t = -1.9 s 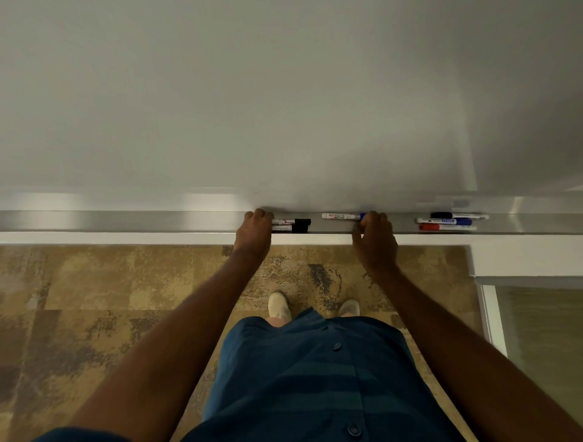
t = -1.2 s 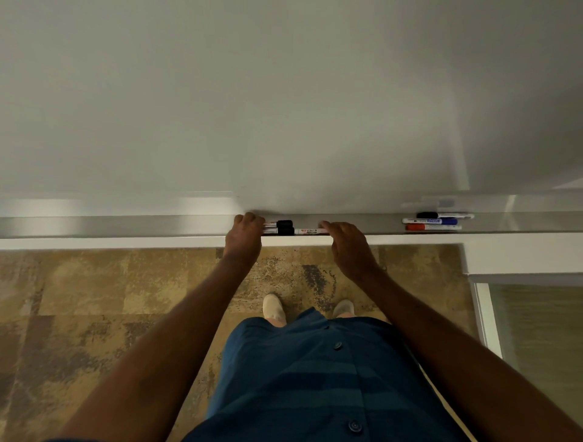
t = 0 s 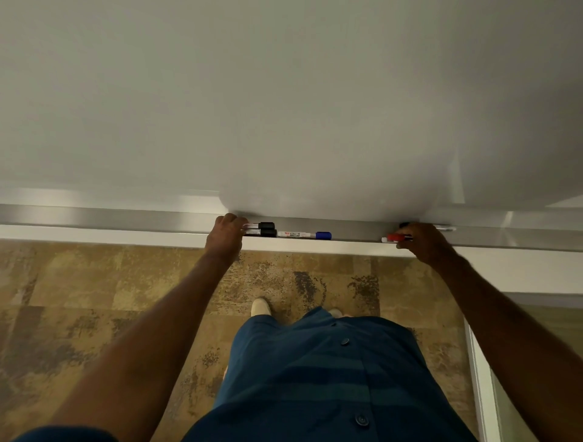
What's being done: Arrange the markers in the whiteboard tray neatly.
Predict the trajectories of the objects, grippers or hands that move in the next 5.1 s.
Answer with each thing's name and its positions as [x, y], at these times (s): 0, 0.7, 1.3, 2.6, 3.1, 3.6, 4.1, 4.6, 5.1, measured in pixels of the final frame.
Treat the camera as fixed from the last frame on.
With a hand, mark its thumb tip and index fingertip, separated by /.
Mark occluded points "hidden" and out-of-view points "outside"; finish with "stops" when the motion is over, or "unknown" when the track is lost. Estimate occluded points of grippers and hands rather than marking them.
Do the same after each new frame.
blue-capped marker: [392, 240] [285, 227] [312, 220] [307, 220] [311, 220] [313, 219] [313, 220] [311, 227] [309, 225]
red-capped marker: [405, 238] [300, 228] [280, 223] hidden [310, 227] [313, 229] [314, 228] [310, 221] [305, 220]
right hand: [399, 247]/[398, 236] [299, 231]/[296, 223] [280, 223]/[277, 217] [317, 235]/[319, 232] [322, 230]/[326, 229] [323, 236]/[327, 229] [329, 234]/[328, 226] [321, 233]/[321, 221] [323, 237]/[324, 221]

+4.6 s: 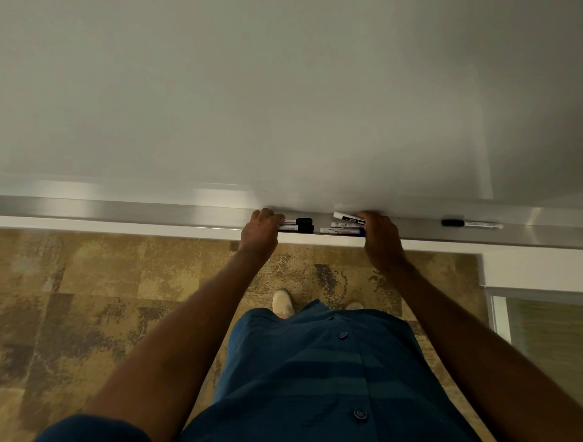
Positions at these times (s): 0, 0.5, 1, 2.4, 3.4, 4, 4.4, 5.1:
pair of black-capped markers: [292, 224] [292, 224] [293, 225] [294, 226] [291, 225] [288, 224] [289, 225] [228, 222]
blue-capped marker: [345, 231] [345, 228] [345, 229] [353, 233] [353, 233] [330, 232] [338, 232] [272, 227]
blue-capped marker: [353, 224] [351, 222] [347, 222] [351, 225] [351, 225] [331, 225] [338, 225] [277, 221]
red-capped marker: [353, 218] [348, 217] [344, 216] [349, 218] [349, 218] [335, 218] [339, 218] [276, 215]
black-capped marker: [472, 224] [472, 224] [472, 224] [446, 237] [296, 214] [290, 214] [291, 215] [229, 212]
left hand: [271, 229]/[280, 217] [271, 229]/[280, 217] [272, 229]/[281, 218] [269, 230]/[282, 219] [260, 230]/[274, 217] [266, 229]/[268, 211] [262, 229]/[271, 211] [196, 231]/[208, 211]
right hand: [363, 230]/[362, 217] [365, 234]/[366, 218] [368, 235]/[358, 215] [456, 247]/[451, 236] [316, 224]/[313, 218] [344, 226]/[341, 215] [363, 229]/[361, 217] [297, 226]/[295, 217]

